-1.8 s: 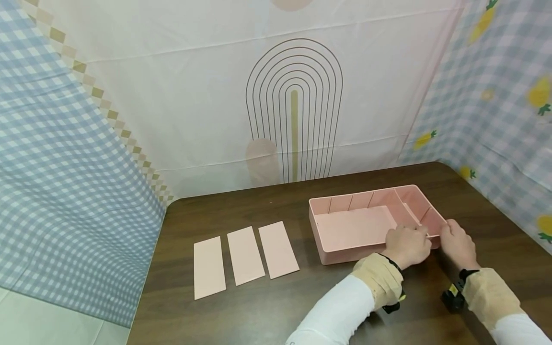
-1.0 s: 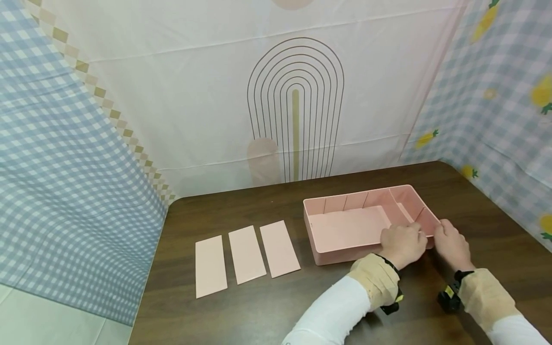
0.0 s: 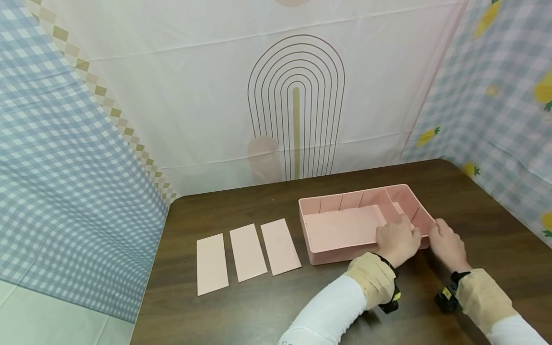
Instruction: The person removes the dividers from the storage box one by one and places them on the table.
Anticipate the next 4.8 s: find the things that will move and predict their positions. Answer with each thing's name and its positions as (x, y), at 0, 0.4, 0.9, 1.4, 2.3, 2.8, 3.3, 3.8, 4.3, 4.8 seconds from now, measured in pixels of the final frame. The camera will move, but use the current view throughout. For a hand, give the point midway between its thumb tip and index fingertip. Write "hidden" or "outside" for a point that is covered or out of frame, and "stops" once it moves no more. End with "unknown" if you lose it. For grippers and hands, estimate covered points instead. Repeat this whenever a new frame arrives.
left hand: (414, 226) (409, 235) (408, 235) (409, 234) (409, 232) (412, 230) (412, 229) (413, 227) stops

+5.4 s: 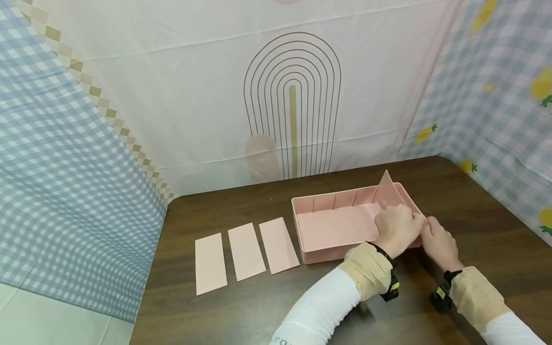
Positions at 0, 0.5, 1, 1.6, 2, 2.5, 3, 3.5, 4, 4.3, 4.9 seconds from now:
pink plastic divider: (392, 196) (398, 194) (399, 192) (398, 189) (395, 186) (389, 184) (385, 182) (374, 181) (366, 183) (361, 182) (351, 180)
left hand: (413, 220) (415, 219) (411, 217) (407, 216) (403, 216) (396, 215) (392, 214) (376, 211) (369, 211) (362, 211) (354, 208)

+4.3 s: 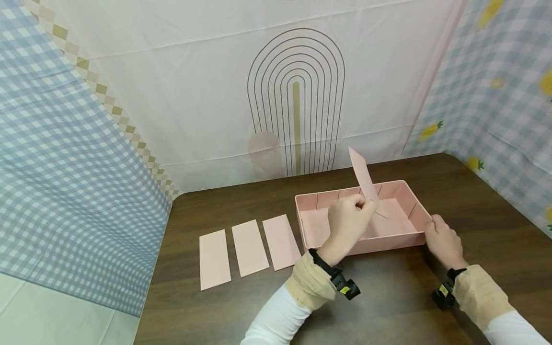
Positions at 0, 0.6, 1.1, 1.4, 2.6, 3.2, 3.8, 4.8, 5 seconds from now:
pink plastic divider: (365, 179) (355, 177) (342, 176) (335, 177) (308, 180) (291, 187) (282, 196) (278, 201) (278, 201)
left hand: (365, 209) (357, 205) (344, 203) (337, 203) (309, 206) (293, 212) (283, 221) (279, 224) (279, 224)

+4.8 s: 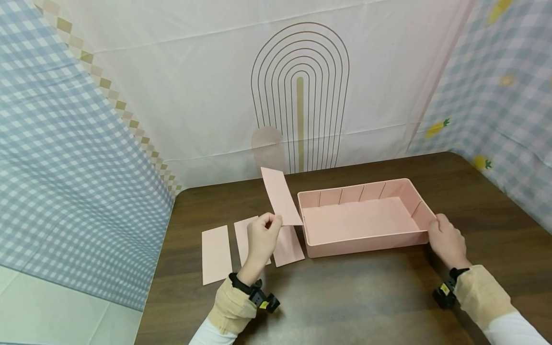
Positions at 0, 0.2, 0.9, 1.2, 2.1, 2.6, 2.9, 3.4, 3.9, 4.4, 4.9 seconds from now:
pink plastic storage box: (365, 218) (365, 218) (375, 218) (378, 218) (382, 219) (384, 218) (384, 218) (388, 218) (393, 219) stops
pink plastic divider: (281, 197) (281, 198) (282, 200) (288, 205) (298, 222) (301, 225) (304, 227) (309, 226) (311, 229) stops
left hand: (282, 220) (281, 221) (282, 224) (286, 228) (295, 241) (296, 243) (301, 244) (307, 245) (306, 250) stops
right hand: (435, 219) (435, 219) (446, 220) (450, 220) (455, 221) (456, 222) (457, 221) (461, 224) (466, 223) stops

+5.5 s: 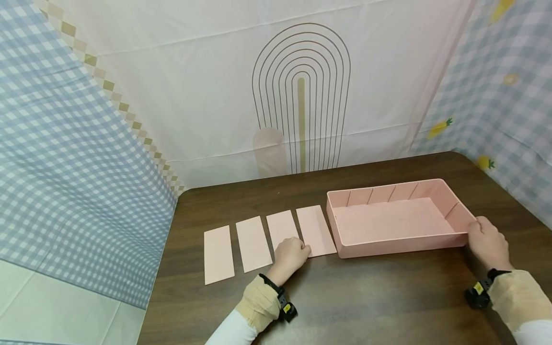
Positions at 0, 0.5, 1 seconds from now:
left hand: (306, 252) (304, 254) (300, 265)

